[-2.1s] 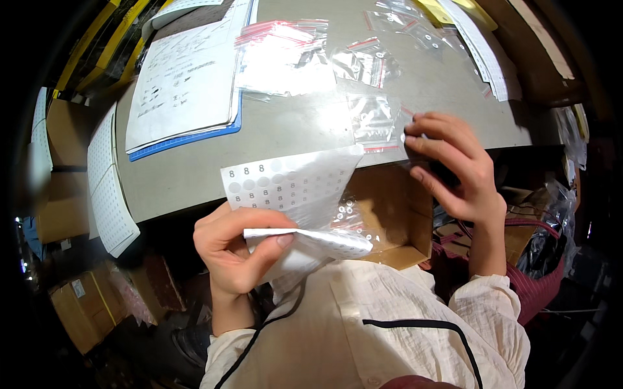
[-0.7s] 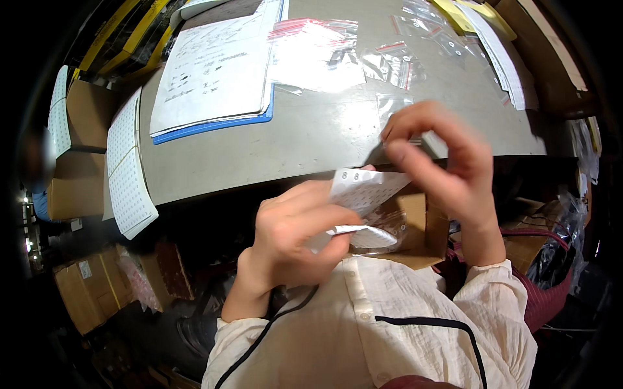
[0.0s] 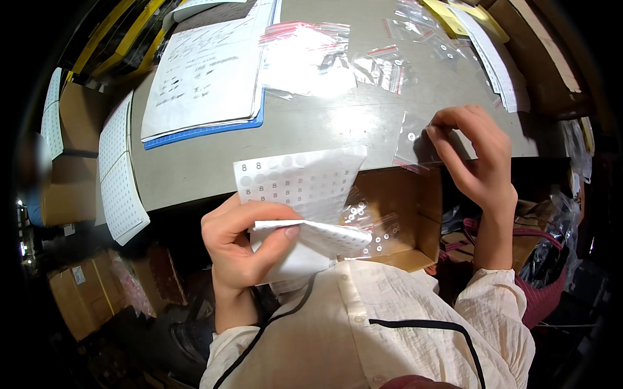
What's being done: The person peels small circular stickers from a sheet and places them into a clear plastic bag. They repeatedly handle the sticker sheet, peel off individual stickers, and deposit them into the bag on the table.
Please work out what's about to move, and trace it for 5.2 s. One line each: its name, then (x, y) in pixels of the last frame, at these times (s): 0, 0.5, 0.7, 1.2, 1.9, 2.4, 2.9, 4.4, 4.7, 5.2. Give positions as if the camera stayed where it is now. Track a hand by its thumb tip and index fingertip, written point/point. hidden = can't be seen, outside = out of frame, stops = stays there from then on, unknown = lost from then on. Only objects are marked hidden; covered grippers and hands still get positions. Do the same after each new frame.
mostly used sticker sheet: (302, 193) (295, 189) (293, 189) (294, 184) (276, 173) (298, 164) (324, 172) (160, 126) stops
folded sheet of number 8 stickers: (310, 241) (308, 239) (307, 239) (308, 234) (293, 228) (312, 229) (338, 235) (226, 144) (297, 135) (321, 153)
small clear zip bag with red seal: (415, 142) (401, 137) (401, 137) (408, 128) (405, 173) hidden hidden hidden hidden hidden
left hand: (285, 230)/(291, 214) (285, 229)/(286, 213) (283, 229)/(284, 212) (285, 224)/(284, 207) (252, 213)/(251, 191) (278, 211)/(274, 192) (308, 220)/(309, 205) (158, 146)/(165, 124) (218, 130)/(227, 95) (247, 143)/(261, 111)
right hand: (443, 141)/(440, 131) (426, 122)/(422, 112) (431, 134)/(425, 126) (428, 131)/(427, 121) (439, 209)/(429, 181) (389, 173)/(380, 141) (376, 168)/(364, 132) (395, 126)/(379, 112) (391, 131)/(375, 94) (384, 147)/(380, 140)

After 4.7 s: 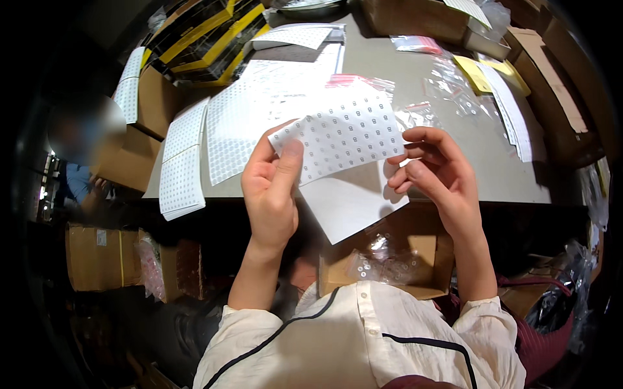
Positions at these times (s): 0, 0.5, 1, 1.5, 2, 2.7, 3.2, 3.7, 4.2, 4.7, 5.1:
folded sheet of number 8 stickers: (346, 160) (361, 177) (368, 186) (377, 193) (390, 196) (424, 215) (426, 212) (424, 193) (400, 172) (393, 171) (383, 192)
left hand: (293, 144)/(301, 123) (311, 159)/(323, 140) (325, 171)/(333, 151) (337, 185)/(344, 164) (353, 204)/(363, 179) (382, 252)/(407, 205) (389, 248)/(413, 201) (366, 230)/(372, 176) (369, 228)/(362, 192) (360, 229)/(359, 203) (349, 263)/(342, 208)
right hand: (412, 167)/(405, 139) (407, 180)/(405, 175) (411, 179)/(411, 175) (420, 178)/(422, 175) (434, 177)/(432, 181) (470, 204)/(462, 205) (472, 206)/(463, 204) (477, 204)/(466, 199) (450, 221)/(440, 206) (441, 208)/(428, 199) (439, 246)/(429, 225)

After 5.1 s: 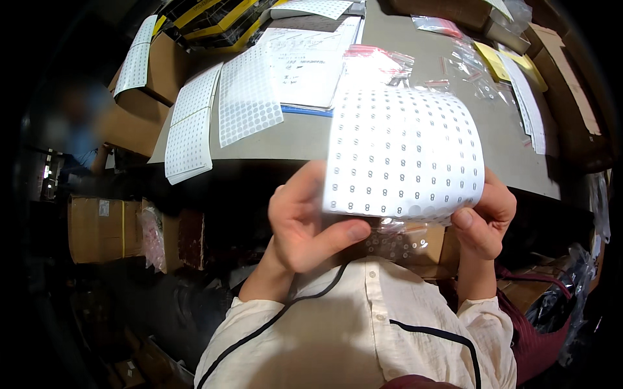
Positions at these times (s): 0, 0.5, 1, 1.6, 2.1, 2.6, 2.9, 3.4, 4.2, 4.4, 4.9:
mostly used sticker sheet: (248, 97) (248, 97) (248, 97) (244, 77) (252, 97) (247, 111) stops
folded sheet of number 8 stickers: (401, 156) (356, 185) (406, 193) (407, 153) (408, 165) (408, 167) (408, 171) stops
left hand: (362, 227)/(358, 168) (336, 219)/(328, 187) (285, 196)/(280, 147) (263, 93)/(261, 77) (259, 78)/(264, 63) (253, 90)/(260, 68) (255, 91)/(260, 67) (258, 95)/(259, 68) (252, 95)/(259, 71) (254, 94)/(266, 72) (258, 90)/(262, 75)
right hand: (455, 217)/(445, 195) (436, 218)/(433, 171) (456, 206)/(464, 175) (436, 127)/(438, 122) (441, 140)/(443, 135) (440, 146)/(445, 144) (440, 152)/(445, 147) (438, 158)/(443, 151) stops

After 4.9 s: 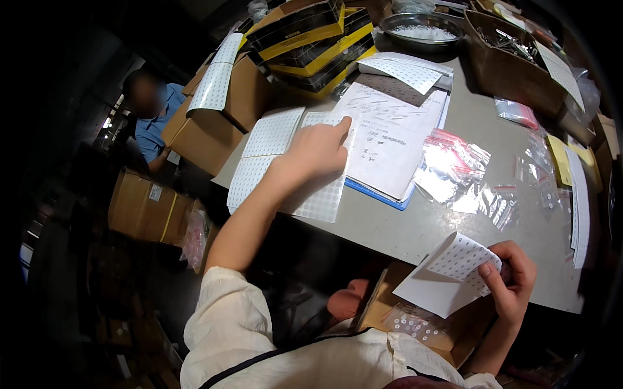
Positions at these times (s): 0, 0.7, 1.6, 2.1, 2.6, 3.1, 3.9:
folded sheet of number 8 stickers: (450, 274) (459, 265) (471, 263) (471, 261) (472, 264) (471, 266) (469, 269)
left hand: (336, 149)/(343, 133) (453, 252)/(468, 209) (439, 241)/(440, 227) (436, 240)/(435, 233) (438, 242)/(443, 230) (440, 240)/(446, 231) (445, 235)/(456, 223)
right hand: (483, 267)/(488, 261) (490, 260)/(497, 245) (505, 260)/(523, 224) (508, 260)/(527, 226) (507, 263)/(527, 227) (505, 265)/(525, 228) (500, 271)/(521, 230)

